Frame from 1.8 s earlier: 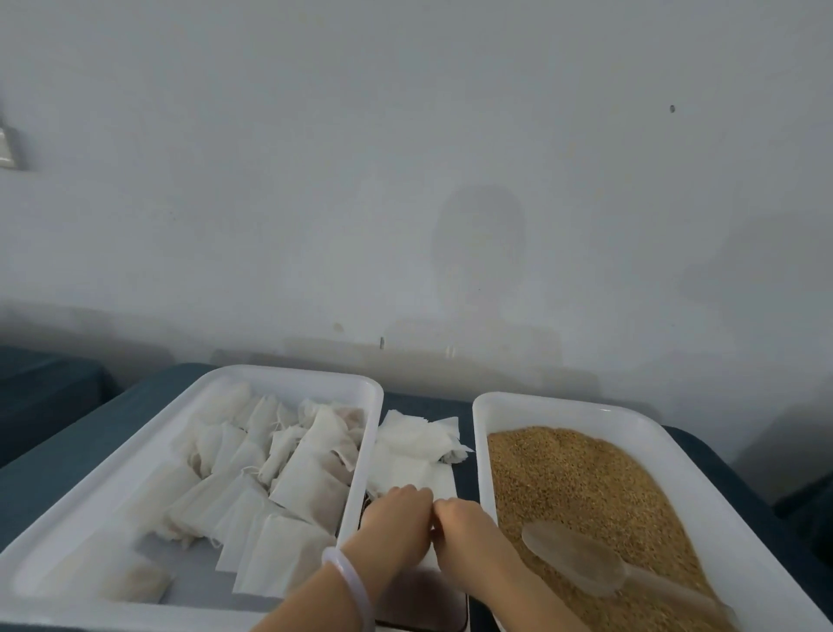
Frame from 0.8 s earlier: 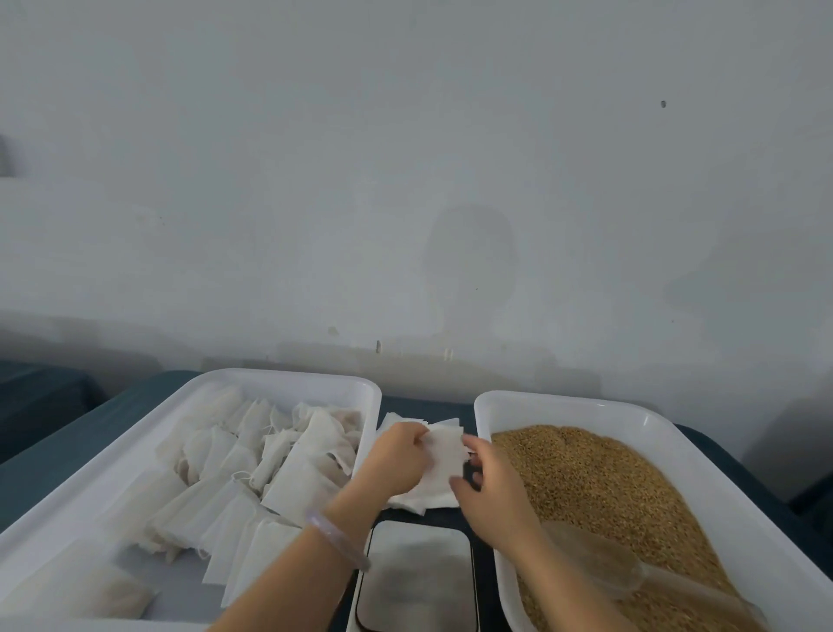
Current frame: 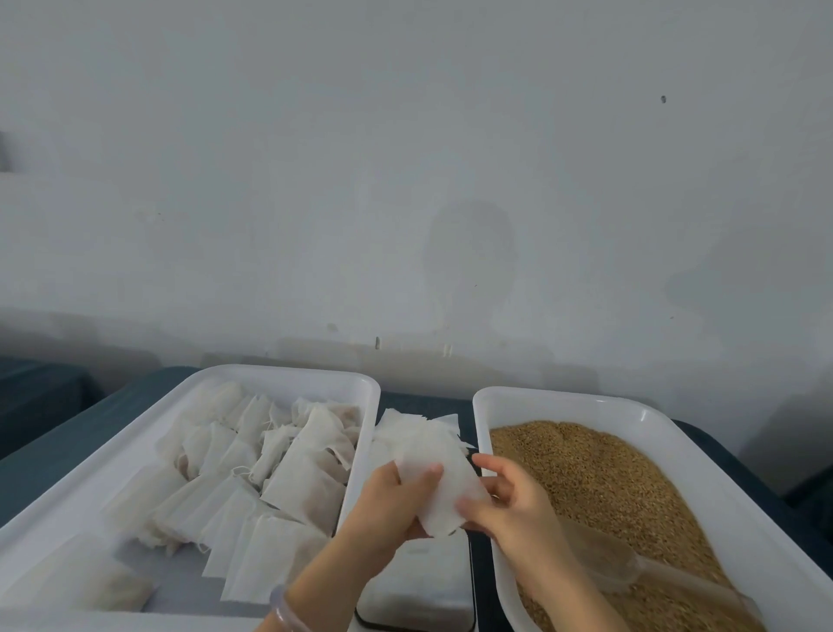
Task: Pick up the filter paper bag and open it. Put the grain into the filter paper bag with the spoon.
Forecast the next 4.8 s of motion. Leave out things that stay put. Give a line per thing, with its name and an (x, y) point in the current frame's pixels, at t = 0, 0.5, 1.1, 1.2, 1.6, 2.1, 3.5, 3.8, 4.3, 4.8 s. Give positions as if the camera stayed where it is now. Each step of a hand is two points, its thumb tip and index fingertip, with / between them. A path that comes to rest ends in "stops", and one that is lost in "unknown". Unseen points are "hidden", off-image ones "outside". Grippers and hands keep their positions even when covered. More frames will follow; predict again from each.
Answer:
white filter paper bag: (440, 480) (426, 477) (430, 528) (431, 531) (426, 533) (424, 556) (451, 544) (451, 537) (476, 517) (541, 487)
clear plastic scoop: (618, 563) (618, 563) (618, 563) (618, 563) (618, 563) (618, 563) (615, 562) (603, 561) (601, 581) (645, 555)
left hand: (442, 476)/(449, 476) (434, 462)/(414, 461) (450, 512)/(435, 519) (446, 517)/(440, 525) (454, 541)/(430, 527) (471, 544)/(472, 564) (501, 527)/(483, 542) (478, 513)/(483, 539) (507, 528)/(494, 496) (573, 515)/(539, 448)
right hand: (453, 504)/(467, 460) (432, 521)/(446, 494) (458, 496)/(469, 507) (460, 503)/(472, 513) (444, 521)/(451, 524) (441, 528)/(438, 552) (665, 600)/(652, 567) (645, 570)/(645, 558) (636, 566)/(608, 545) (686, 557)/(669, 534)

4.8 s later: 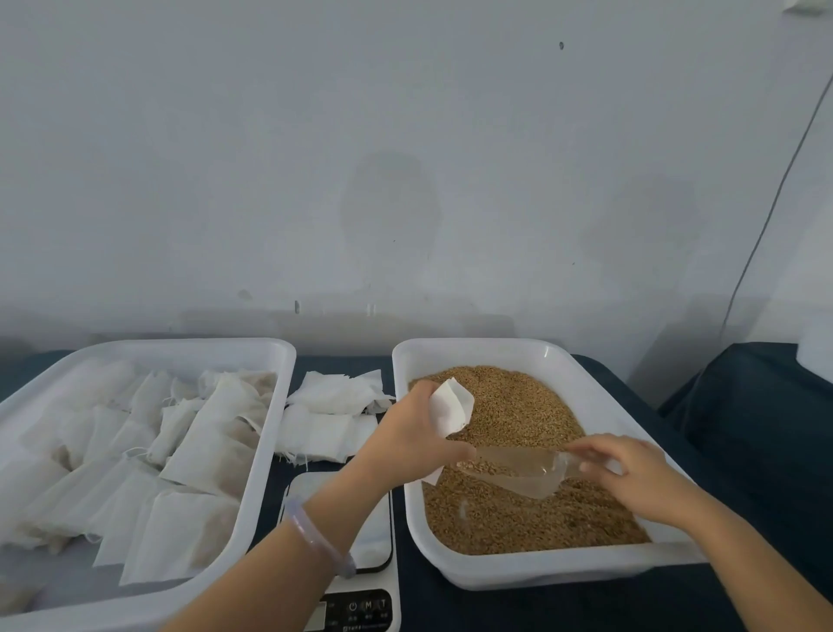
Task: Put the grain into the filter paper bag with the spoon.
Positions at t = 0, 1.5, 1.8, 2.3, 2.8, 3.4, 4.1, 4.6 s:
white filter paper bag: (445, 424) (448, 462) (447, 457) (451, 458) (459, 452) (460, 456) (450, 461) (465, 483)
clear plastic scoop: (540, 469) (511, 409) (517, 402) (517, 403) (523, 401) (522, 405) (518, 457) (534, 438)
left hand: (474, 444)/(446, 389) (482, 461)/(445, 436) (469, 457)/(444, 437) (470, 452)/(450, 432) (489, 440)/(451, 426) (486, 446)/(450, 437) (476, 460)/(445, 450) (485, 468)/(467, 467)
right hand: (570, 465)/(557, 448) (550, 397)/(535, 374) (562, 396)/(546, 372) (564, 397)/(549, 373) (572, 393)/(555, 367) (570, 399)/(554, 374) (541, 446)/(536, 436) (561, 443)/(560, 428)

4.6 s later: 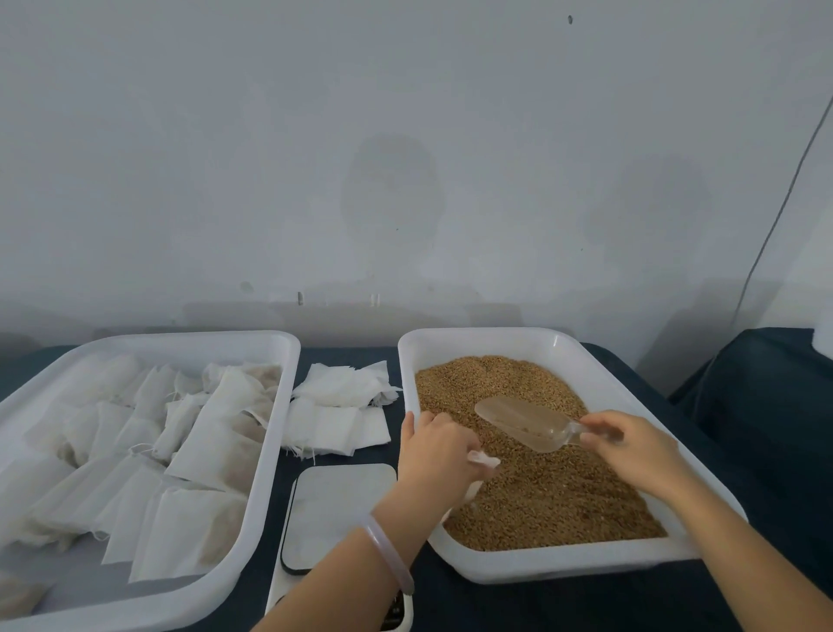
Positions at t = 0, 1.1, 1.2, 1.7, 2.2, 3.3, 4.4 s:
white filter paper bag: (475, 476) (464, 481) (463, 477) (463, 485) (465, 486) (453, 486) (454, 458)
clear plastic scoop: (544, 429) (553, 434) (553, 433) (540, 428) (536, 416) (537, 435) (545, 482)
left hand: (496, 461)/(477, 460) (464, 445)/(467, 449) (464, 449)/(467, 426) (476, 465)/(470, 448) (482, 467)/(468, 456) (452, 464)/(452, 427) (437, 429)/(472, 416)
right hand: (573, 434)/(571, 418) (594, 418)/(586, 404) (593, 415)/(581, 400) (571, 392)/(557, 382) (570, 384)/(557, 377) (575, 416)/(563, 397) (569, 459)/(570, 458)

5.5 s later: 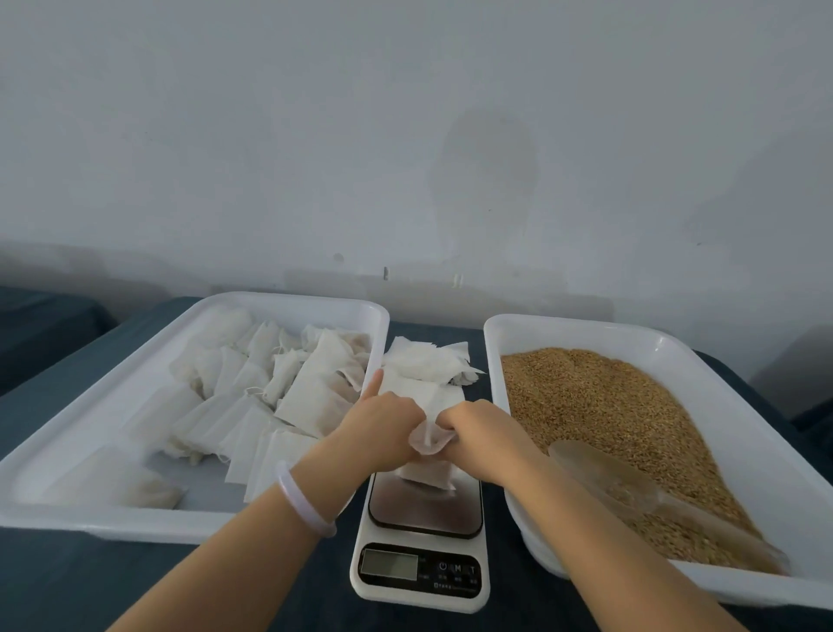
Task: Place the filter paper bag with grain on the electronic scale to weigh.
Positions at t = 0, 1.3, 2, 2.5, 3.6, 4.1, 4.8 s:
left hand: (420, 432)/(407, 440) (417, 435)/(424, 444) (431, 423)/(422, 447) (433, 420)/(418, 442) (436, 421)/(432, 435) (433, 418)/(423, 437) (432, 417)/(422, 436)
right hand: (440, 439)/(459, 445) (444, 479)/(435, 454) (437, 612)/(425, 540) (447, 577)/(435, 541) outside/(461, 624) outside/(474, 590) (443, 603)/(461, 558)

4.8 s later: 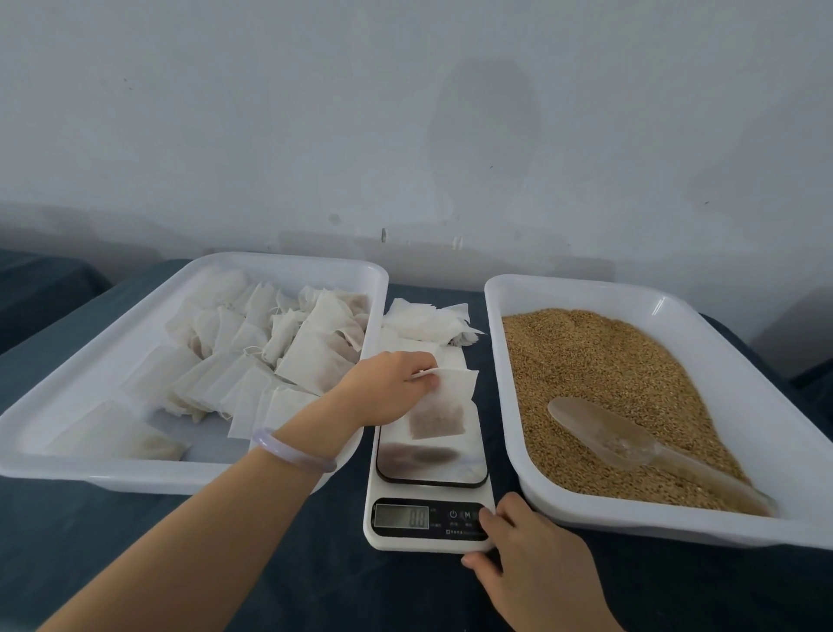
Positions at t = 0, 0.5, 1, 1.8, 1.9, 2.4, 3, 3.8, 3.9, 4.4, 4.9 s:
white filter paper bag: (440, 404) (439, 407) (440, 400) (432, 424) (431, 425) (433, 419) (437, 414) (437, 415) (438, 415) (434, 424) (434, 422)
left hand: (434, 372)/(424, 391) (434, 375)/(423, 393) (431, 370)/(417, 384) (429, 411)/(407, 410) (425, 414)/(411, 412) (419, 412)/(414, 404) (431, 415)/(434, 374) (430, 415)/(433, 373) (429, 412)/(433, 377) (418, 402)/(418, 414) (419, 393)/(418, 407)
right hand: (445, 545)/(462, 505) outside/(492, 580) (454, 402)/(464, 368) (431, 410)/(440, 410) (429, 410)/(439, 410) (437, 413)/(439, 395) (437, 413)/(444, 360) (439, 414)/(439, 387) (442, 412)/(442, 396) (447, 403)/(446, 409) (441, 411)/(439, 408)

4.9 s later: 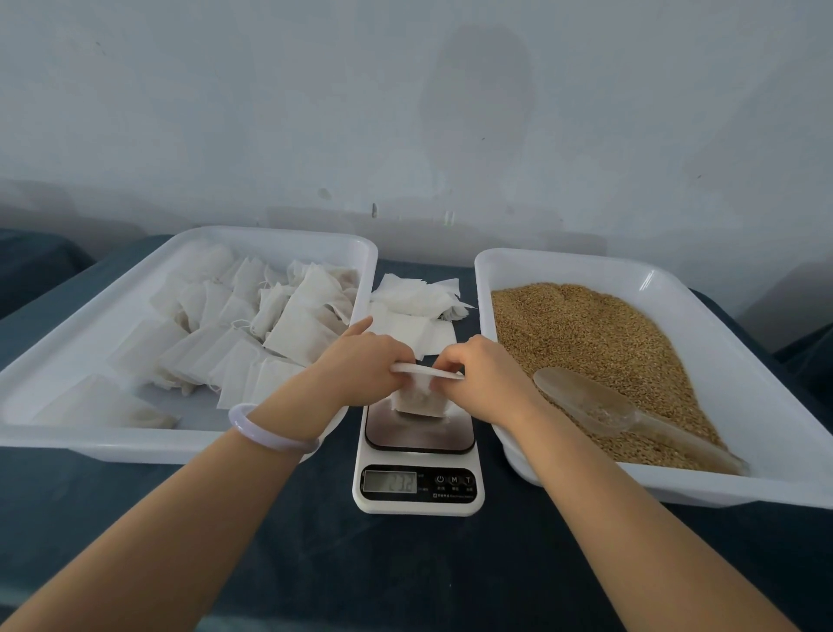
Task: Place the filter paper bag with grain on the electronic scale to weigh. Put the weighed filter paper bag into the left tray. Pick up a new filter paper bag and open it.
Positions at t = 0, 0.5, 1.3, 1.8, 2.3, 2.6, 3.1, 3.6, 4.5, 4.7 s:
white filter paper bag: (422, 390) (424, 374) (305, 355) (295, 379) (285, 387) (285, 387) (285, 387) hidden hidden hidden
white filter paper bag: (407, 332) (407, 332) (407, 332) (407, 332) (407, 332) (420, 324) (446, 296) (457, 312) (444, 313) (431, 300)
left hand: (407, 364)/(407, 378) (420, 372)/(402, 382) (298, 355)/(296, 351) (294, 342)/(286, 337) (409, 337)/(410, 333) (395, 342)/(400, 340) (414, 292)/(417, 300) (447, 340)/(438, 317) (420, 302)/(401, 276) (441, 312)/(420, 264)
right hand: (429, 381)/(427, 379) (426, 362)/(425, 370) (311, 341)/(316, 334) (317, 367)/(319, 365) (433, 331)/(436, 339) (444, 327)/(437, 340) (439, 314)/(447, 296) (467, 310)/(475, 318) (469, 321)/(486, 290) (462, 322)/(443, 284)

